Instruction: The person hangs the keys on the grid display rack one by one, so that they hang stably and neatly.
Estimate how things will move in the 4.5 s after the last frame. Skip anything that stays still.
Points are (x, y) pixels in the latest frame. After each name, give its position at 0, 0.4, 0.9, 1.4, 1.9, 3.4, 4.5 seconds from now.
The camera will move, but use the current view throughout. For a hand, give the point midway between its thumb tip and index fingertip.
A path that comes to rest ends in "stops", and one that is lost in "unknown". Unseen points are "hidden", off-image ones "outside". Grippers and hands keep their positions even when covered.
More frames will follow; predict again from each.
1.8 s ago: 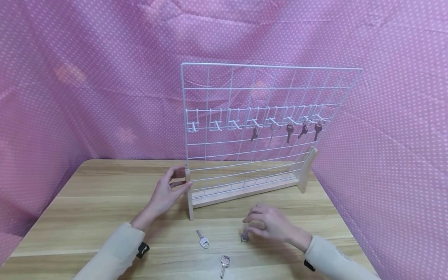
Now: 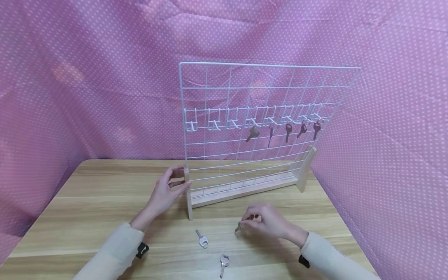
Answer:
small metal key with ring: (238, 229) (241, 202) (243, 173) (239, 153) (237, 140) (235, 136) (235, 136)
right hand: (239, 223) (242, 197) (244, 169) (239, 145) (239, 132) (228, 216) (222, 261)

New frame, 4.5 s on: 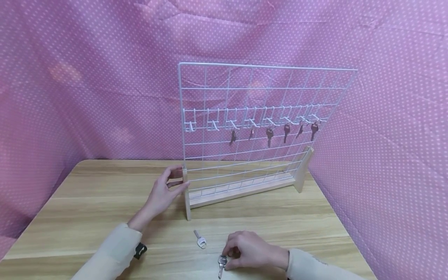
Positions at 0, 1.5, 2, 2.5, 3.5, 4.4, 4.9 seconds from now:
long silver key with ring: (222, 265) (222, 268) (230, 261) (226, 238) (221, 173) (216, 143) (215, 139)
right hand: (221, 261) (219, 260) (223, 253) (226, 233) (224, 167) (217, 135) (216, 152)

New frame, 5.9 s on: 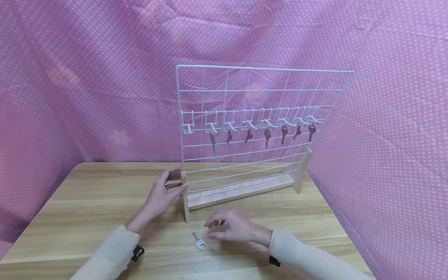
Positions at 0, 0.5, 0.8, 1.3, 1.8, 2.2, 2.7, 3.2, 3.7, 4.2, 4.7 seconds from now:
silver key with ring: (199, 242) (198, 242) (199, 242) (198, 244) (198, 242) (196, 241) (205, 238) (205, 218) (200, 192) (192, 165) (191, 146)
right hand: (204, 231) (200, 248) (198, 249) (198, 250) (197, 248) (196, 247) (201, 233) (203, 213) (199, 186) (193, 157) (190, 138)

